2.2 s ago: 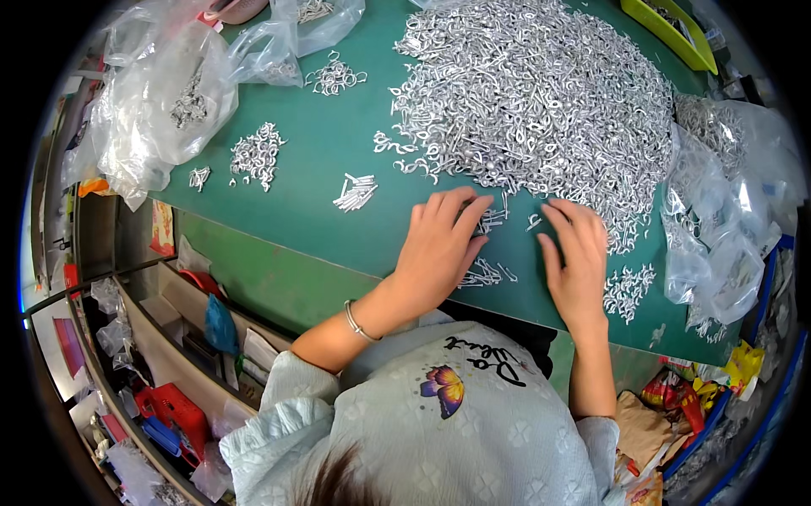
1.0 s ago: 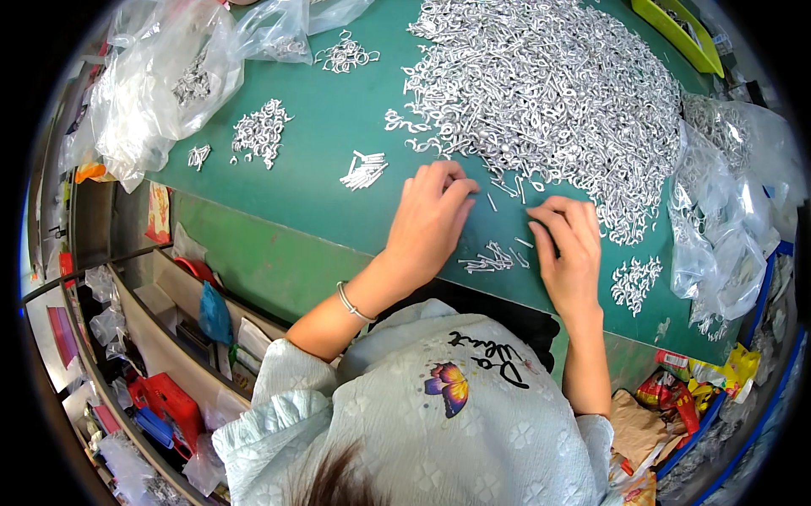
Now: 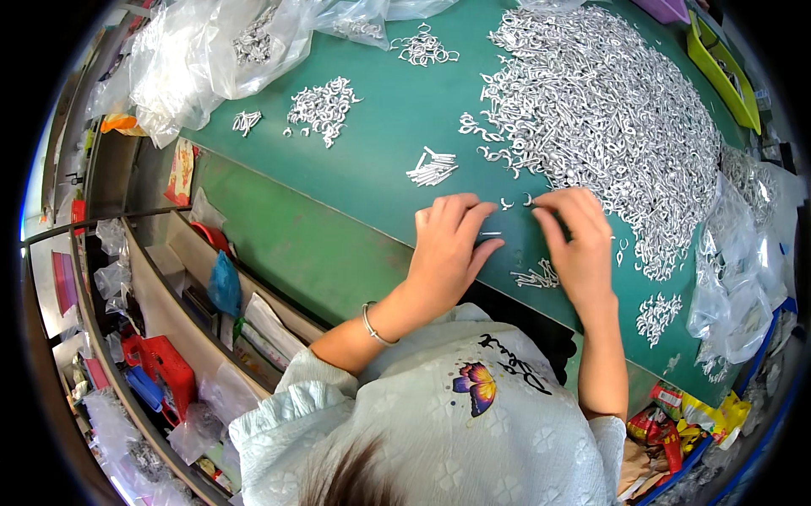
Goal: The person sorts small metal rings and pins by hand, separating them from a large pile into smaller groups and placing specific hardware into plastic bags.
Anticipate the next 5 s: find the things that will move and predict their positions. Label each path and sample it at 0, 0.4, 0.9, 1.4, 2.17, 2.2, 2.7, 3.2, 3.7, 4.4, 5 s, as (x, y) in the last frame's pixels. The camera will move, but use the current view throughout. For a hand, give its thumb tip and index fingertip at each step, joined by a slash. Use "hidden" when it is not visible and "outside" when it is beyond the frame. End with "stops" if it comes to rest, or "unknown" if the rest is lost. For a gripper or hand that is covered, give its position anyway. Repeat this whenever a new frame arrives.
straight metal pin: (490, 233) (472, 212) (449, 186) stops
bunch of small curved metal hooks: hidden hidden hidden hidden (580, 251) (580, 251) (581, 275) (584, 285) hidden hidden (300, 110)
left hand: (488, 234)/(490, 220) (462, 185)/(466, 163) (511, 242)/(531, 217) (529, 242)/(537, 234) (551, 297)/(566, 282) (549, 295)/(565, 280) (564, 279)/(586, 259) (548, 347)/(561, 340) (547, 289)/(566, 317) (456, 287)/(465, 298) (307, 105)/(311, 89)
right hand: (541, 211)/(543, 204) (550, 239)/(549, 215) (570, 246)/(568, 231) (600, 262)/(607, 244) (594, 255)/(600, 237) (595, 256)/(601, 238) (591, 288)/(594, 274) (592, 293)/(599, 277) (565, 321)/(575, 300) (585, 315)/(584, 304) (587, 310)/(586, 299)

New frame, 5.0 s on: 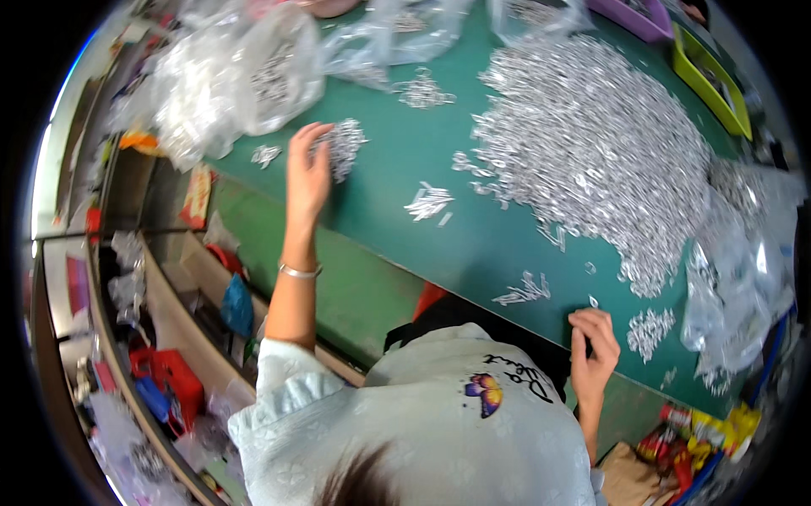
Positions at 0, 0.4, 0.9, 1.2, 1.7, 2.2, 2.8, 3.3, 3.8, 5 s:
thin open metal ring: (590, 267) (575, 279) (554, 295) (553, 271) hidden hidden hidden hidden hidden hidden
left hand: (323, 140)/(327, 126) (531, 290)/(549, 267) (541, 318)/(557, 282) (534, 281)/(549, 268) (443, 121)/(455, 98) (547, 220)/(584, 192) (525, 272)/(558, 250) (517, 315)/(547, 297) (522, 304)/(555, 285) (558, 290)/(593, 270)
right hand: (578, 329)/(576, 319) (586, 280)/(592, 273) (558, 302)/(560, 287) (561, 283)/(567, 271) (565, 247)/(583, 204) (595, 257)/(605, 228) (576, 296)/(581, 266) (584, 322)/(607, 289) (571, 319)/(579, 304) (579, 320)/(612, 284)

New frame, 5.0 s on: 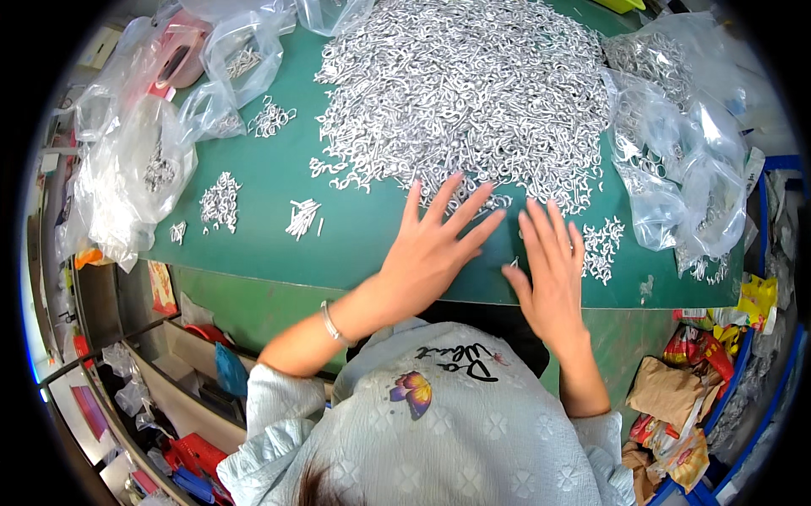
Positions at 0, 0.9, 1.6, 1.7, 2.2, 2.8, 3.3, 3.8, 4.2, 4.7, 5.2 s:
left hand: (468, 246)/(492, 211) (429, 215)/(439, 193) (421, 200)/(425, 188) (419, 201)/(426, 186) (466, 274)/(491, 246) (469, 292)/(492, 264) (476, 260)/(479, 234) (442, 173)/(448, 160) (405, 158)/(414, 139) (425, 136)/(428, 121) (424, 165)/(427, 138)
right hand: (507, 267)/(524, 216) (493, 221)/(495, 205) (505, 208)/(505, 199) (499, 230)/(506, 223) (509, 194)/(506, 177) (508, 181)/(507, 174) (504, 183)/(510, 170) (482, 154)/(485, 148) (475, 229)/(484, 227) (461, 153)/(466, 145) (510, 161)/(512, 151)

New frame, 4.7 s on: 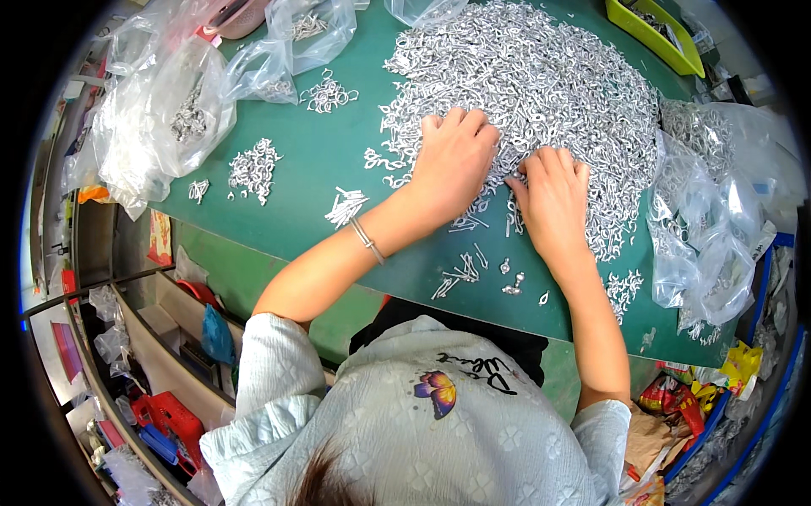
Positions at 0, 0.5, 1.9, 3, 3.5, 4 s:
left hand: (486, 154)/(493, 140) (481, 183)/(491, 158) (501, 278)/(516, 270) (501, 300)/(529, 274) (505, 344)/(526, 323) (479, 290)/(512, 308)
right hand: (516, 179)/(523, 173) (560, 198)/(565, 190) (563, 241)/(564, 228) (556, 293)/(558, 274) (547, 308)/(555, 283) (494, 342)/(491, 313)

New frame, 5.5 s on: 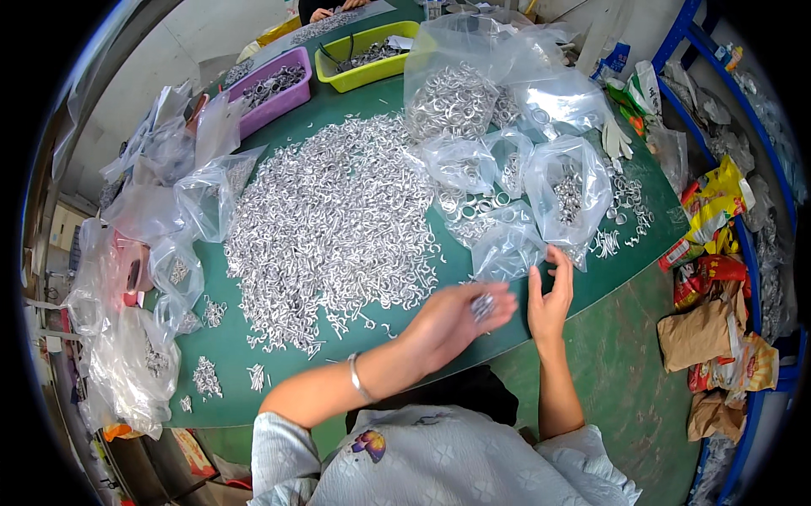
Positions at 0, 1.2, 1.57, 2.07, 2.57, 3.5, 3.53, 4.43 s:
left hand: (487, 281)/(507, 289) (389, 385)/(389, 362) (382, 334)/(386, 314) (379, 351)/(379, 330) (377, 349)/(375, 335) (367, 345)/(363, 339) (366, 344)/(363, 338) (367, 333)/(380, 308)
right hand: (536, 269)/(550, 248) (416, 335)/(415, 325) (421, 346)/(415, 338) (415, 337)/(405, 328) (414, 341)/(404, 329) (413, 346)/(401, 329) (407, 346)/(395, 331) (421, 316)/(409, 293)

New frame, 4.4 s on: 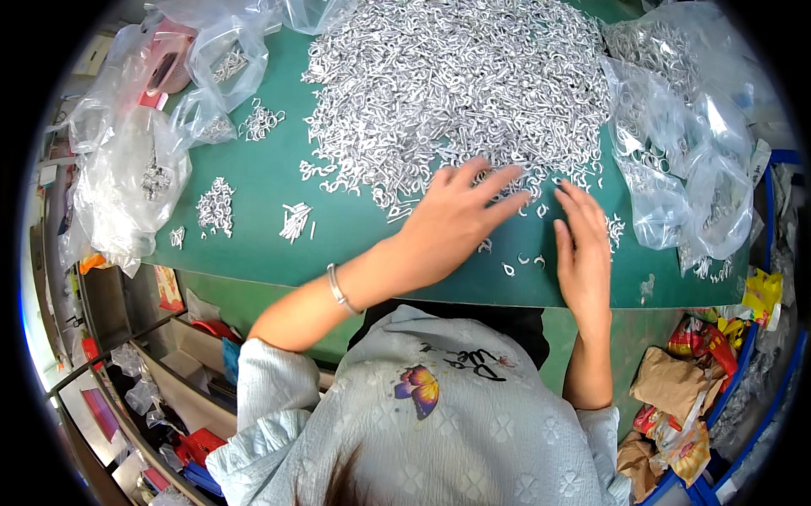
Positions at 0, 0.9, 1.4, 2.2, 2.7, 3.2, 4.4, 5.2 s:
left hand: (479, 217)/(513, 196) (486, 229)/(514, 212) (494, 211)/(518, 189) (495, 230)/(526, 206) (502, 242)/(536, 218) (475, 228)/(501, 202) (430, 117)/(458, 93) (495, 149)/(520, 119)
right hand: (549, 229)/(548, 197) (549, 243)/(553, 227) (555, 235)/(561, 200) (571, 206)/(574, 191) (572, 231)/(575, 214) (588, 239)/(596, 209) (562, 178)/(559, 162) (518, 170)/(544, 124)

